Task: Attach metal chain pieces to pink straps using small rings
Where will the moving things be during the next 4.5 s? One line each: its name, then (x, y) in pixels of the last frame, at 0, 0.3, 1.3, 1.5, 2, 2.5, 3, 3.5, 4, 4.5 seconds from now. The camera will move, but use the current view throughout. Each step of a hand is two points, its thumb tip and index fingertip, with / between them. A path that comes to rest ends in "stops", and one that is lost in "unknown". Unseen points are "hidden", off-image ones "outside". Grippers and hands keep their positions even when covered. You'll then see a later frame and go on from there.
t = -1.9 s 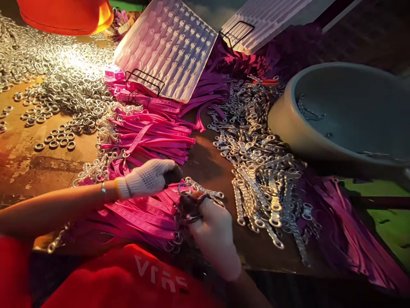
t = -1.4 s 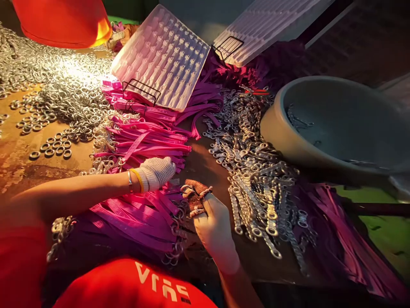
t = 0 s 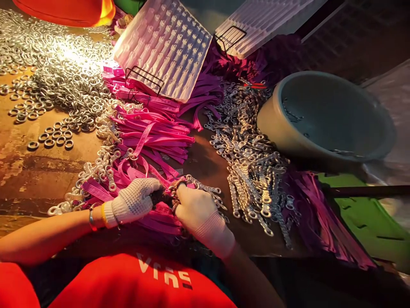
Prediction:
pink strap: (131, 181) (132, 180) (155, 182) hidden hidden hidden hidden hidden hidden hidden
pink strap: hidden hidden hidden hidden hidden hidden (146, 165) (143, 185) (135, 190) (131, 185)
metal chain piece: (174, 192) (171, 196) (203, 192) hidden hidden hidden hidden hidden hidden hidden
metal chain piece: hidden hidden (222, 187) (184, 201) (186, 220) (185, 212) (218, 193) (185, 183) (184, 192) (175, 190)
left hand: (156, 197)/(159, 202) (157, 198)/(161, 204) (168, 191)/(165, 167) (170, 199)/(171, 175) (181, 214)/(180, 203) (177, 208)/(186, 199) (176, 172)/(177, 173) (181, 171)/(170, 181) (165, 195)/(172, 197) (157, 193)/(162, 198)
right hand: (183, 203)/(178, 199) (174, 205)/(173, 205) (213, 183)/(207, 172) (176, 206)/(167, 192) (188, 228)/(169, 212) (184, 221)/(184, 226) (212, 192)/(205, 191) (189, 196)/(177, 188) (188, 202)/(177, 191) (181, 197)/(177, 194)

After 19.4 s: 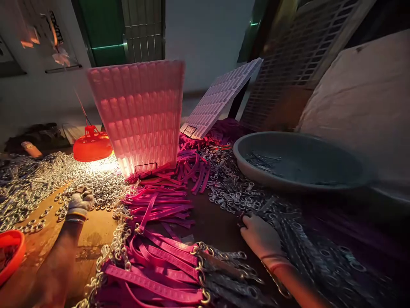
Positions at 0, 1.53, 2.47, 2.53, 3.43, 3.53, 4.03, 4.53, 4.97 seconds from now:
pink strap: hidden hidden (155, 218) (156, 215) (150, 242) (151, 244) (155, 244) (164, 245) (163, 248)
metal chain piece: (242, 221) (230, 257) (216, 249) (211, 249) (203, 242) (201, 243) (202, 242) (211, 256) (239, 271)
handful of small metal rings: (83, 195) (175, 273) (184, 212) (188, 212) (180, 249) (182, 247) (184, 253) (173, 248) (155, 238)
left hand: (96, 180)/(99, 183) (194, 252)/(188, 267) (191, 211)/(190, 212) (193, 209)/(192, 209) (195, 231)/(189, 244) (197, 239)/(189, 249) (194, 243)/(193, 254) (182, 249)/(181, 258) (164, 228)/(170, 224)
right hand: (248, 224)/(243, 227) (206, 262)/(197, 257) (221, 254)/(217, 256) (221, 261)/(215, 261) (211, 255)/(204, 251) (207, 254)/(203, 252) (212, 256)/(201, 247) (215, 270)/(211, 267) (252, 229)/(254, 229)

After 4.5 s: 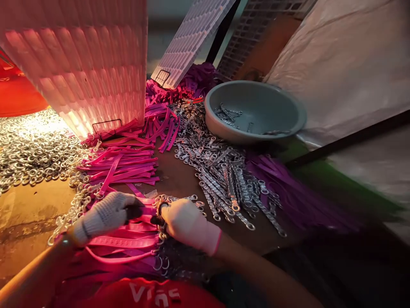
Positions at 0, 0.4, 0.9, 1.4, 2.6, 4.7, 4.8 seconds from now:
translucent ribbed plastic tray: (90, 60) (90, 60) (90, 60) (90, 60) (90, 60) (61, 45) (56, 41)
metal chain piece: (167, 208) (188, 214) (188, 214) hidden hidden hidden hidden
bunch of metal chain pieces: hidden (210, 171) (203, 175) (162, 191) (152, 202) (133, 132) (141, 132)
handful of small metal rings: (130, 211) (108, 208) (139, 217) (140, 221) (131, 218) (46, 147) (41, 159)
left hand: (138, 211)/(138, 218) (119, 196)/(127, 189) (145, 196)/(147, 201) (142, 195)/(149, 188) (144, 197)/(141, 210) (55, 140)/(54, 138) (45, 152)/(47, 148)
right hand: (169, 218)/(166, 216) (203, 178)/(205, 177) (205, 178)/(205, 178) (160, 197)/(152, 185) (155, 204)/(152, 208) (133, 133)/(131, 135) (141, 136)/(136, 137)

